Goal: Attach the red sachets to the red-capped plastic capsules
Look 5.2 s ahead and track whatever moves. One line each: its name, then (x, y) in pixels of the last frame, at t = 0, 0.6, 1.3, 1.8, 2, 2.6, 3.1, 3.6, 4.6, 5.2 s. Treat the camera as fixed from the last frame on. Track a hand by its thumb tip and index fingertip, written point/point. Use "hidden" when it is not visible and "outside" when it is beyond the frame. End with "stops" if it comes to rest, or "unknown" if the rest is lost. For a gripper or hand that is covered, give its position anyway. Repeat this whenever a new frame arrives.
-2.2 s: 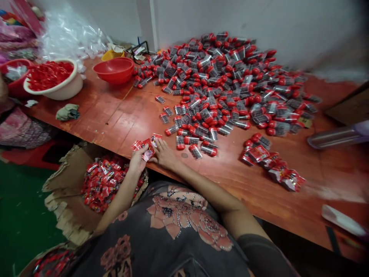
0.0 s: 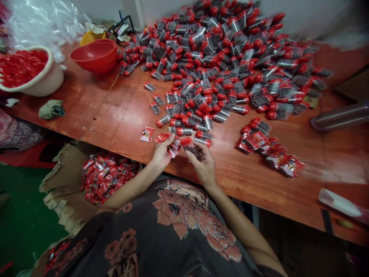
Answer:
left hand: (175, 134)/(173, 135) (178, 136)/(173, 137) (186, 151)/(180, 143) (186, 149)/(180, 145) (188, 149)/(182, 146) (188, 149)/(183, 144) (189, 148)/(182, 145) (191, 150)/(185, 150) stops

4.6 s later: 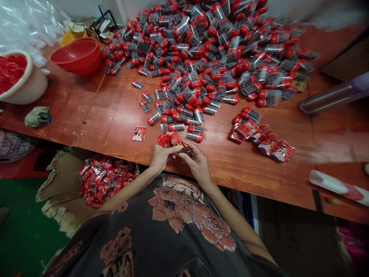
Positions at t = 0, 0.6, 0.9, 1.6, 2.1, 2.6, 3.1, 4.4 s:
red-capped plastic capsule: (182, 145) (181, 145) (181, 146) (181, 147) (191, 148) (192, 149) hidden hidden
red-capped plastic capsule: (195, 137) (195, 137) (195, 137) (195, 137) (195, 137) (198, 132) (183, 148) (187, 145)
left hand: (183, 147)/(177, 146) (182, 146)/(176, 148) (184, 148)/(178, 150) (175, 143)/(172, 140) (171, 142)/(170, 140) (166, 138)/(165, 136) (170, 136)/(168, 131) (172, 139)/(170, 137)
right hand: (181, 154)/(183, 141) (181, 154)/(182, 141) (182, 155)/(185, 144) (179, 150)/(179, 144) (190, 139)/(188, 138) (192, 135)/(194, 131) (183, 150)/(182, 138) (182, 151)/(185, 138)

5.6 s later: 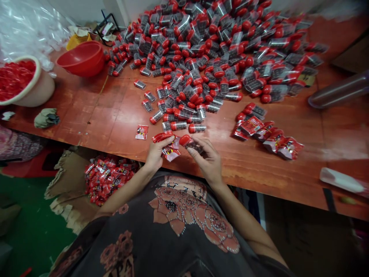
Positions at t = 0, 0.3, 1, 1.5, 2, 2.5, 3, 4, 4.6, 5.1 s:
bunch of red sachets: (166, 143) (166, 143) (168, 141) (168, 147) (169, 148) (170, 149) (170, 145) stops
red-capped plastic capsule: (191, 144) (187, 148) (184, 144) (189, 138) (185, 140) (187, 143) (183, 149) (185, 142) (180, 146) (183, 142)
left hand: (174, 136)/(172, 135) (175, 138)/(172, 136) (183, 144)/(179, 140) (181, 145)/(178, 141) (184, 147)/(180, 144) (185, 148)/(181, 150) (187, 150)/(180, 137) (184, 147)/(181, 142) (183, 147)/(177, 147) (184, 146)/(180, 148)
right hand: (191, 149)/(190, 137) (186, 153)/(184, 141) (184, 153)/(186, 138) (188, 149)/(193, 134) (185, 152)/(192, 135) (186, 153)/(193, 138) (183, 156)/(187, 142) (185, 151)/(189, 139) (183, 154)/(191, 139) (187, 151)/(195, 141)

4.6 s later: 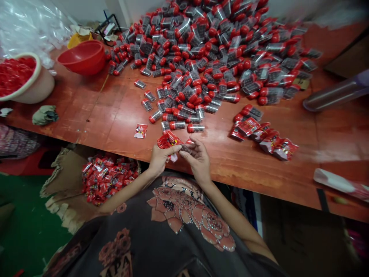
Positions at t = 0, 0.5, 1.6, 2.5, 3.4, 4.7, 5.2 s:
red-capped plastic capsule: (178, 144) (182, 141) (180, 143) (183, 143) (207, 138) stops
red-capped plastic capsule: (195, 129) (195, 129) (195, 129) (195, 129) (195, 129) (179, 140) (183, 141)
left hand: (181, 145)/(175, 145) (183, 144)/(179, 147) (182, 142)/(178, 131) (188, 148)/(182, 146) (182, 141)/(177, 133) (167, 133)/(164, 133) (169, 134)/(166, 130)
right hand: (182, 153)/(190, 137) (186, 149)/(193, 140) (185, 153)/(189, 143) (184, 153)/(188, 143) (202, 146)/(203, 139) (181, 143)/(176, 137) (186, 143)/(182, 134)

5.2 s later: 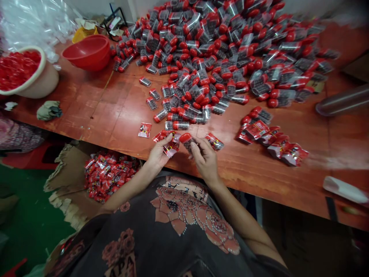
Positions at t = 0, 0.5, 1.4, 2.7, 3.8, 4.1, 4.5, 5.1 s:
bunch of red sachets: (167, 142) (167, 139) (167, 140) (168, 139) (174, 148) stops
red-capped plastic capsule: (189, 142) (187, 144) (183, 145) (183, 141) (187, 141) (186, 141) (185, 142) (209, 142)
left hand: (174, 134)/(171, 130) (179, 138)/(175, 136) (183, 142)/(179, 139) (183, 141)/(180, 143) (191, 148)/(187, 151) (187, 146)/(182, 149) (188, 148)/(185, 147) (179, 144)/(177, 138)
right hand: (192, 145)/(187, 135) (189, 147)/(186, 138) (191, 148)/(189, 134) (191, 150)/(189, 138) (192, 152)/(197, 147) (191, 151)/(194, 146) (189, 151)/(190, 141) (203, 149)/(206, 141)

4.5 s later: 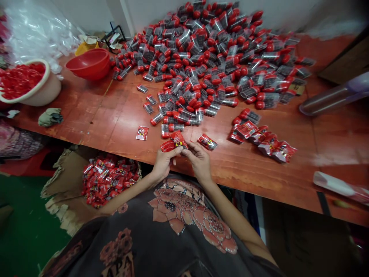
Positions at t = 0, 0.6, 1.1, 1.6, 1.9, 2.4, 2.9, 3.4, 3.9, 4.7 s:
bunch of red sachets: (168, 145) (168, 146) (158, 145) (155, 145) (157, 143) (155, 141) (158, 141) (160, 142) (161, 141) (166, 145)
red-capped plastic capsule: (180, 142) (203, 142) stops
red-capped plastic capsule: (176, 127) (176, 127) (176, 127) (175, 132) (172, 142) (174, 146) (175, 149) (173, 146) (176, 145) (179, 147)
left hand: (182, 147)/(180, 146) (174, 144)/(173, 139) (165, 142)/(162, 140) (157, 137)/(155, 135) (159, 135)/(158, 134) (164, 136)/(160, 131) (167, 137)/(163, 136) (174, 145)/(170, 142) (176, 147)/(172, 143) (181, 150)/(177, 148)
right hand: (183, 150)/(184, 141) (198, 149)/(199, 141) (174, 143)/(166, 137) (181, 133)/(175, 129) (176, 148)/(172, 135) (178, 153)/(173, 141) (180, 154)/(174, 144) (178, 155)/(176, 139) (179, 155)/(179, 141) (180, 153)/(182, 146)

